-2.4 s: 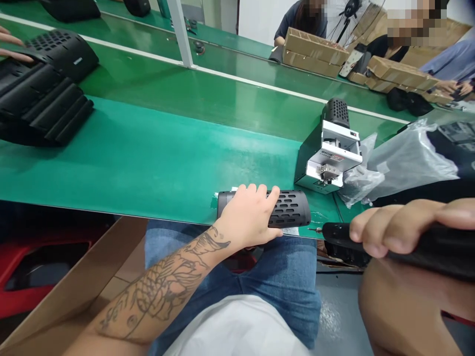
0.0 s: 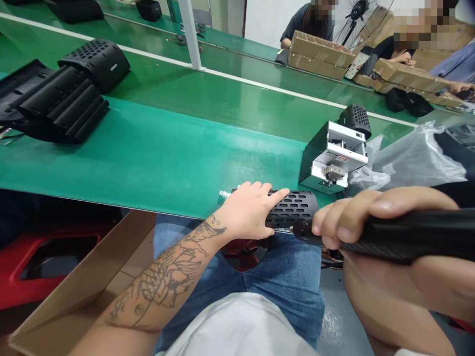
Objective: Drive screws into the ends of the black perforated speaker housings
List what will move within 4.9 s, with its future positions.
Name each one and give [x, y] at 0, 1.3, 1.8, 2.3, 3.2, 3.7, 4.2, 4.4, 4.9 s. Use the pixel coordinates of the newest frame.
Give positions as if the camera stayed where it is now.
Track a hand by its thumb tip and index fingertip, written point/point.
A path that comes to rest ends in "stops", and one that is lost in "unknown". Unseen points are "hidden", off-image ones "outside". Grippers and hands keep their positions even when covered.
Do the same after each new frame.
black electric screwdriver: [397, 235] [385, 203] [406, 157] [348, 228] [312, 199] [364, 210] [316, 169] [265, 176] [265, 175]
black perforated speaker housing: [275, 209] [279, 210] [284, 209] [277, 211] [272, 210] [272, 214] [229, 149] [224, 96] [262, 102]
left hand: [272, 229]/[288, 192] [272, 227]/[287, 193] [285, 229]/[297, 193] [254, 231]/[250, 186] [256, 232]/[253, 191] [250, 242]/[250, 187] [217, 169]/[200, 140] [228, 113]/[204, 96] [229, 114]/[213, 93]

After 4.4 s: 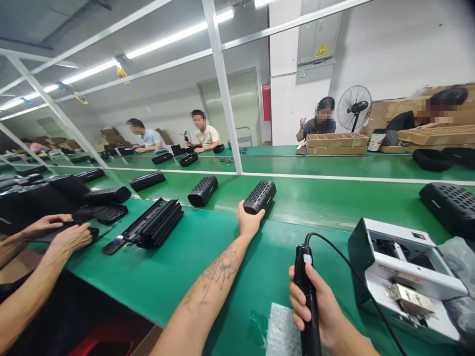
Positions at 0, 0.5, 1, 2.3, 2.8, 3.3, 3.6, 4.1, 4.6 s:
black electric screwdriver: [307, 302] [308, 293] [307, 280] outside outside hidden hidden hidden hidden
black perforated speaker housing: [260, 197] [318, 219] stops
black perforated speaker housing: [203, 190] [203, 190] [212, 187] hidden hidden hidden outside outside outside
left hand: [263, 211]/[245, 201] [264, 209]/[252, 195] [218, 196]/[193, 192] unknown
right hand: [306, 262]/[292, 276] [304, 276]/[292, 284] [310, 270]/[295, 275] [463, 263]/[456, 264] unknown

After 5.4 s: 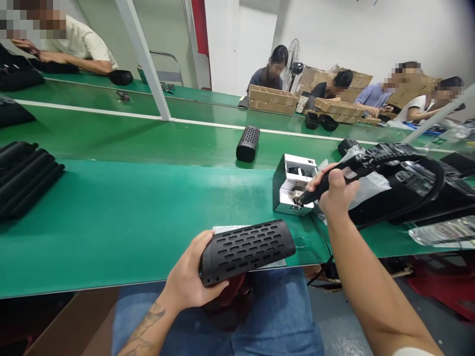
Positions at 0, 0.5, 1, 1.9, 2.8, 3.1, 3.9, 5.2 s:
black electric screwdriver: [330, 182] [322, 204] [302, 261] [329, 246] [255, 290] [212, 316] [177, 296] [340, 179]
black perforated speaker housing: [248, 251] [252, 249] [249, 251] [249, 252] [254, 248] [247, 251] [239, 253] [258, 268]
left hand: [223, 275]/[212, 234] [226, 279]/[214, 234] [229, 280]/[215, 235] [228, 279]/[214, 235] [233, 281]/[218, 234] [235, 282]/[219, 235] [235, 283]/[219, 235] [262, 324]/[291, 328]

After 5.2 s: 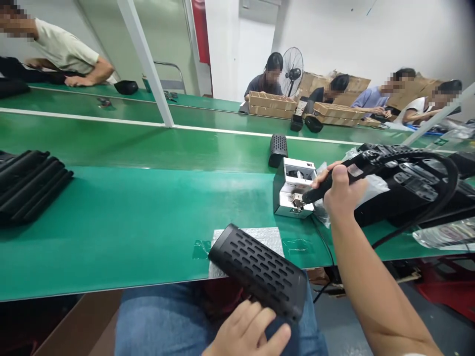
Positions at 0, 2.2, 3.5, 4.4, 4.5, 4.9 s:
black electric screwdriver: [335, 180] [340, 187] [357, 181] [340, 253] [338, 263] [327, 256]
black perforated speaker housing: [258, 271] [253, 245] stops
left hand: [263, 327]/[291, 330] [211, 209]/[210, 210] [216, 214]/[218, 216] [220, 223]/[229, 224] stops
right hand: [333, 164]/[329, 173] [359, 178]/[345, 175] [361, 169]/[347, 171] unknown

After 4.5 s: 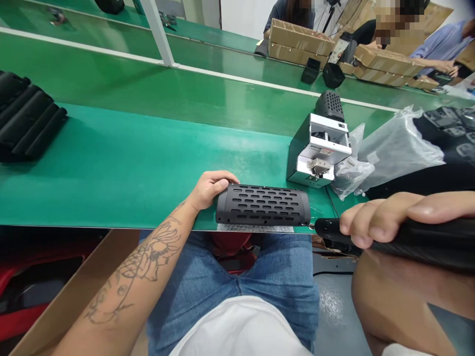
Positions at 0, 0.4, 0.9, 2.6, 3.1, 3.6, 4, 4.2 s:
black electric screwdriver: [408, 238] [387, 227] [376, 224] hidden [343, 239] [322, 237] [313, 229] [309, 226]
left hand: [230, 181]/[237, 185] [230, 181]/[237, 185] [230, 182]/[237, 188] [235, 228]/[227, 187] [238, 232]/[226, 189] stops

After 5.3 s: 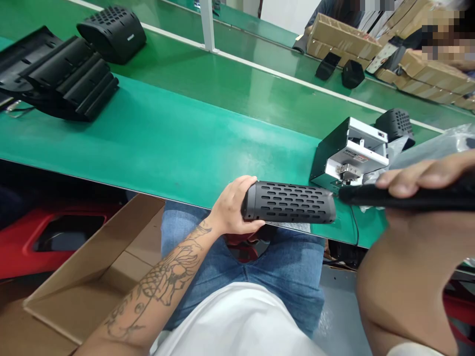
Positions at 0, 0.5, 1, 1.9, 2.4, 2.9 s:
black electric screwdriver: hidden hidden [384, 224] [325, 209] [338, 235] [373, 166]
black perforated speaker housing: [289, 203] [288, 203] [284, 204] [273, 206] [274, 207] [262, 172]
left hand: [262, 222]/[257, 180] [262, 223]/[257, 181] [264, 224]/[258, 181] [265, 224]/[257, 183] [262, 234]/[258, 185] [237, 197]/[231, 153]

